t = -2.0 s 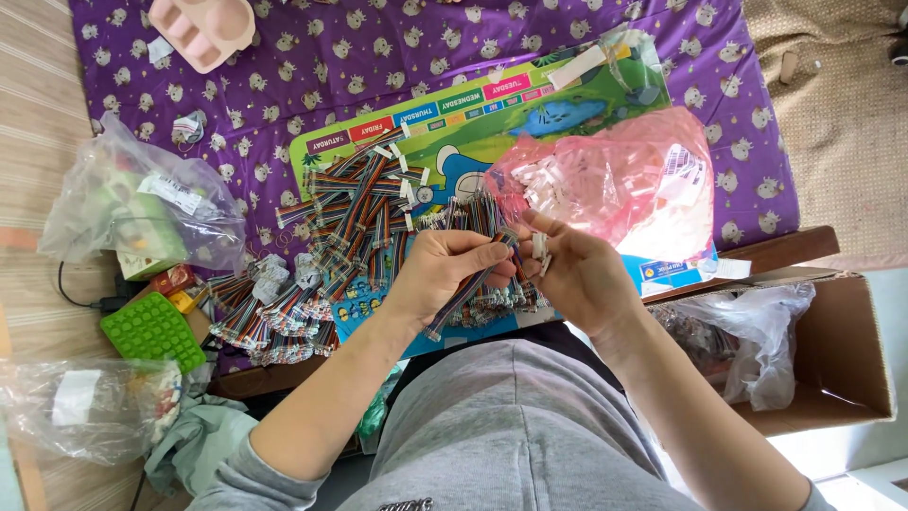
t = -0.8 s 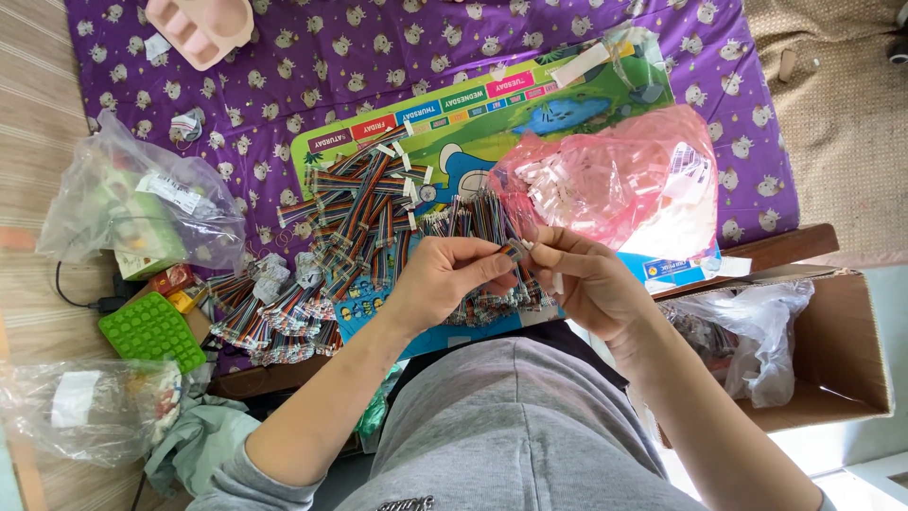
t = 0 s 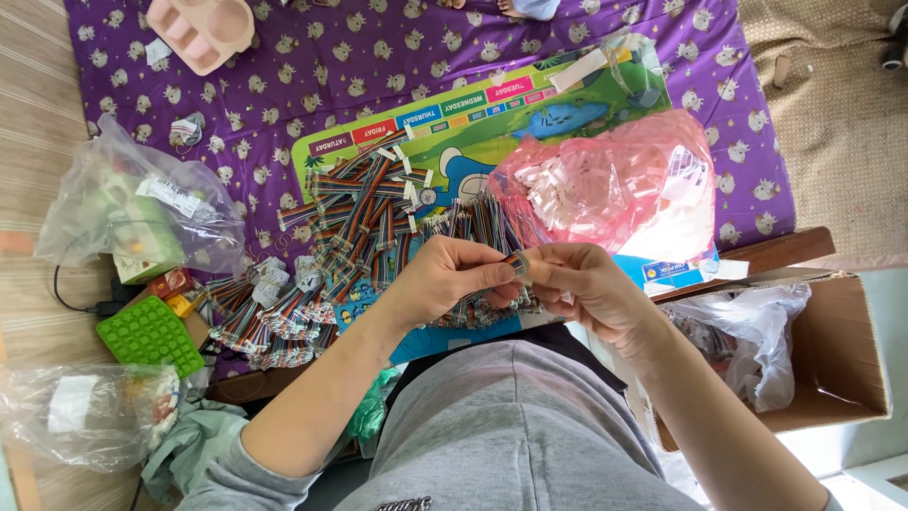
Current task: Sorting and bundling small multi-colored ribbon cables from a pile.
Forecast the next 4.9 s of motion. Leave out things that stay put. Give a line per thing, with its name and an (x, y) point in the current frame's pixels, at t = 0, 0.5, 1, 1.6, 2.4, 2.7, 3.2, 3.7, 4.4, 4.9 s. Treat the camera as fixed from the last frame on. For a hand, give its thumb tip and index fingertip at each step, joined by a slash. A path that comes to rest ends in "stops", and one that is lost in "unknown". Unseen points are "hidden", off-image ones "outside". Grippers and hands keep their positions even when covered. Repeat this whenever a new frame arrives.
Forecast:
multi-colored ribbon cable: (508, 264) (461, 301) (454, 298) (456, 296) (458, 298) (459, 297) (505, 282) (506, 290) (497, 282) (494, 270)
small white plastic connector: (525, 262) (526, 271) (529, 274) (527, 275) (524, 280) (527, 282) (521, 277) (520, 287) (512, 276) (519, 262)
left hand: (514, 272)/(521, 278) (514, 292)/(513, 302) (516, 298)/(515, 303) (512, 293)/(513, 301) (507, 297)/(511, 306) (509, 297)/(515, 305) (502, 295)/(504, 308) (504, 304)/(508, 312) (495, 294)/(501, 316) (509, 280)/(508, 305)
right hand: (531, 272)/(522, 269) (538, 282)/(531, 269) (542, 284)/(529, 267) (537, 287)/(527, 267) (535, 287)/(527, 272) (535, 292)/(528, 275) (529, 286)/(524, 274) (522, 296)/(521, 281) (519, 285)/(518, 276) (523, 269)/(523, 262)

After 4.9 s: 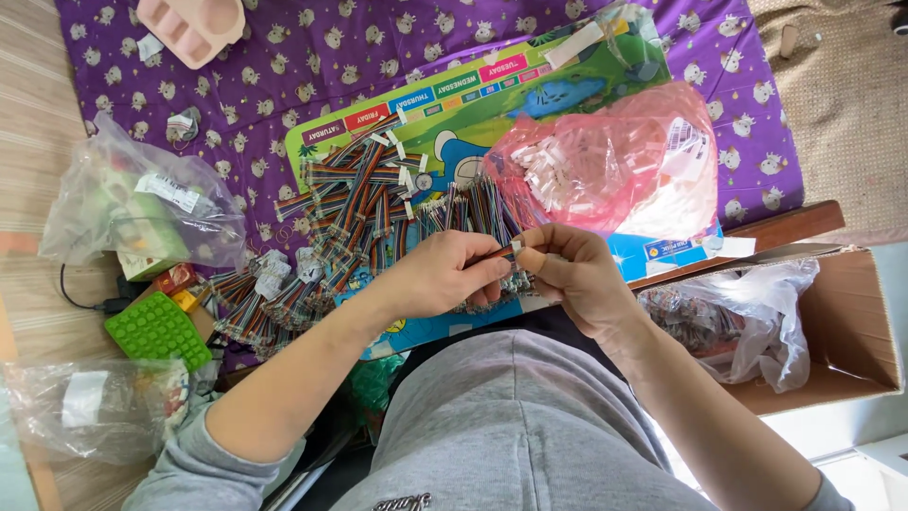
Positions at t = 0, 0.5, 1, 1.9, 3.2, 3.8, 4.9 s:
multi-colored ribbon cable: (490, 255) (485, 253) (498, 250) (493, 249) (490, 222) (477, 215) (485, 279)
small white plastic connector: (515, 247) (508, 244) (510, 249) (511, 245) hidden hidden (463, 325)
left hand: (504, 265)/(505, 290) (493, 260)/(490, 277) (490, 246)/(482, 266) (488, 249)/(480, 269) (502, 274)/(514, 252) (484, 201)/(502, 208) (532, 236)/(527, 250)
right hand: (520, 254)/(520, 247) (507, 251)/(510, 245) (508, 254)/(510, 246) (512, 250)/(514, 244) (504, 277)/(497, 281) (511, 291)/(517, 298) (530, 209)/(515, 210)

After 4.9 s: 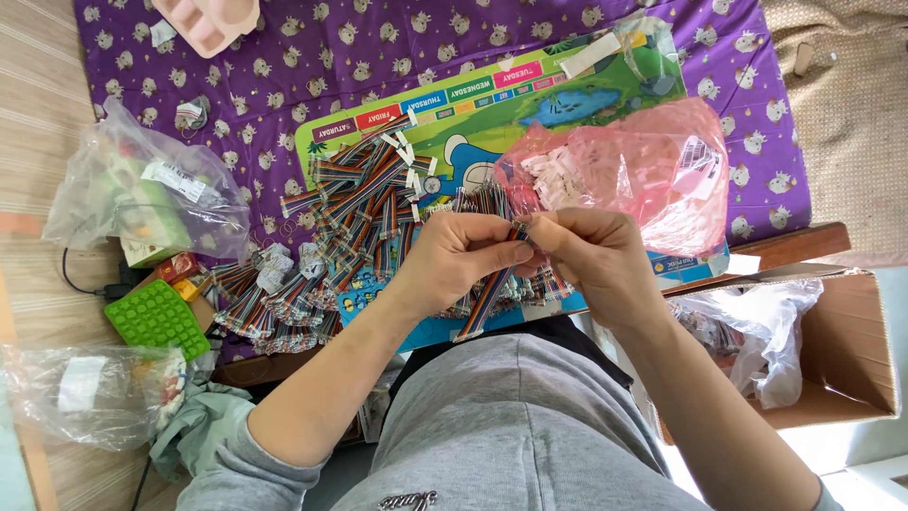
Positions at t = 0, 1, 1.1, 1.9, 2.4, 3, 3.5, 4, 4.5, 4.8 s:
multi-colored ribbon cable: (490, 291) (493, 297) (495, 301) (527, 253) (525, 252) (472, 302) (520, 253) (456, 306) stops
small white plastic connector: (465, 336) (476, 343) (478, 346) hidden hidden (438, 333) (425, 335) (411, 337) (406, 336) hidden
small white plastic connector: hidden hidden hidden hidden hidden hidden hidden (533, 249) (519, 275) (520, 274)
left hand: (540, 250)/(534, 264) (532, 248)/(543, 254) (532, 254)/(542, 258) (521, 241)/(529, 242) (514, 237)/(524, 238) (522, 253)/(533, 255) (504, 241)/(518, 245) (510, 276)/(516, 285) (514, 291)/(517, 299) (508, 304)/(508, 310)
right hand: (539, 222)/(523, 222) (534, 211)/(523, 239) (554, 202)/(528, 240) (536, 224)/(530, 226) (533, 232)/(527, 228) (518, 224)/(505, 225) (531, 229)/(523, 235) (533, 263)/(512, 241) (520, 283)/(502, 260) (527, 282)/(516, 270)

